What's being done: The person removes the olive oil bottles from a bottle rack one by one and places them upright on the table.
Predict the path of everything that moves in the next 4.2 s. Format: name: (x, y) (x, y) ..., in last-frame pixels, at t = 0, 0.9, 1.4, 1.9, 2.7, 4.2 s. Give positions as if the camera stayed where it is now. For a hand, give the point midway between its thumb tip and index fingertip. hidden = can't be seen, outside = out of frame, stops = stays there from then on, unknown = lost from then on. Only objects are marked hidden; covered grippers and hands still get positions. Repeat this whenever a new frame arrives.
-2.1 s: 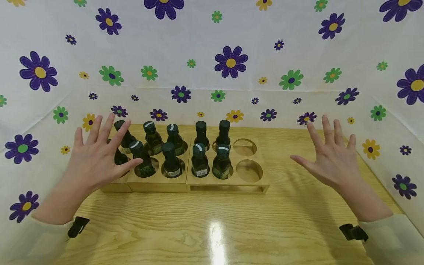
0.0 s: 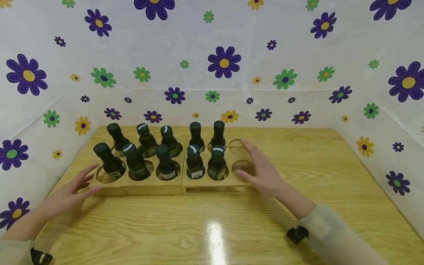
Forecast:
green olive oil bottle with white-striped cap: (217, 163) (217, 163) (217, 163) (218, 161) (235, 144) (269, 128)
right hand: (238, 154) (218, 161) (218, 163) (219, 160) (236, 141) (271, 123)

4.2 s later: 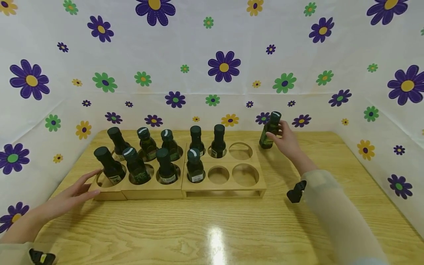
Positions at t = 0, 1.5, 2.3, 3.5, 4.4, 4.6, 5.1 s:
dark olive oil bottle with plain cap: (219, 141) (219, 141) (219, 141) (219, 140) (245, 126) (259, 127) (285, 130)
right hand: (271, 127) (257, 131) (222, 143) (219, 143) (245, 129) (258, 130) (283, 132)

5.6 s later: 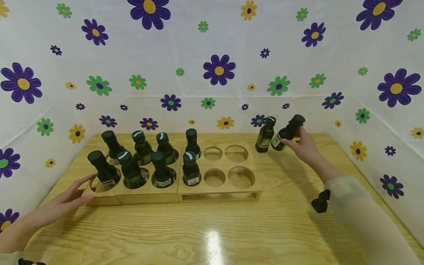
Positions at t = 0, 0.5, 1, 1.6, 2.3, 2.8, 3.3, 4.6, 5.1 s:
dark olive oil bottle with plain cap: (287, 133) (283, 135) (280, 137) stops
right hand: (284, 135) (282, 136) (279, 136) (283, 136) (273, 143) (232, 159) (203, 169) (190, 171) (193, 166)

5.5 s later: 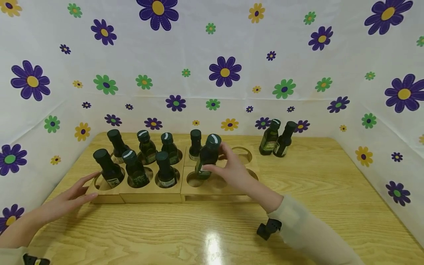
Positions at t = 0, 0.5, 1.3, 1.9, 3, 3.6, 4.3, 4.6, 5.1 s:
green olive oil bottle with white-striped cap: (207, 157) (242, 146) (300, 140) (305, 142) (299, 140) stops
right hand: (208, 157) (241, 145) (298, 139) (304, 139) (299, 137) (299, 137) (230, 144) (210, 150) (199, 146)

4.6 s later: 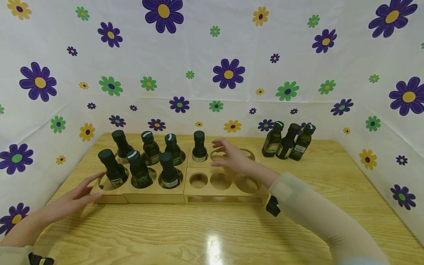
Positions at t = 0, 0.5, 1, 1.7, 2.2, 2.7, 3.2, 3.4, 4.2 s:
dark olive oil bottle with plain cap: (199, 146) (199, 146) (200, 147) (201, 144) (210, 135) (242, 133) (269, 138) (274, 140) (276, 151)
right hand: (213, 151) (202, 147) (199, 151) (201, 145) (211, 136) (242, 135) (268, 141) (273, 142) (276, 152)

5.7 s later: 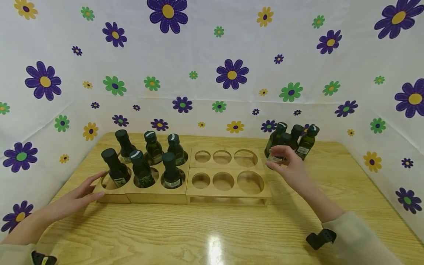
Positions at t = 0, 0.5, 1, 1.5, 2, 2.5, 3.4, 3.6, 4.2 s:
dark olive oil bottle with plain cap: (172, 171) (172, 171) (172, 171) (172, 171) (172, 170) (173, 168) (197, 153) (213, 147) (265, 143)
right hand: (267, 155) (215, 163) (183, 174) (176, 173) (175, 173) (176, 170) (199, 156) (214, 150) (263, 147)

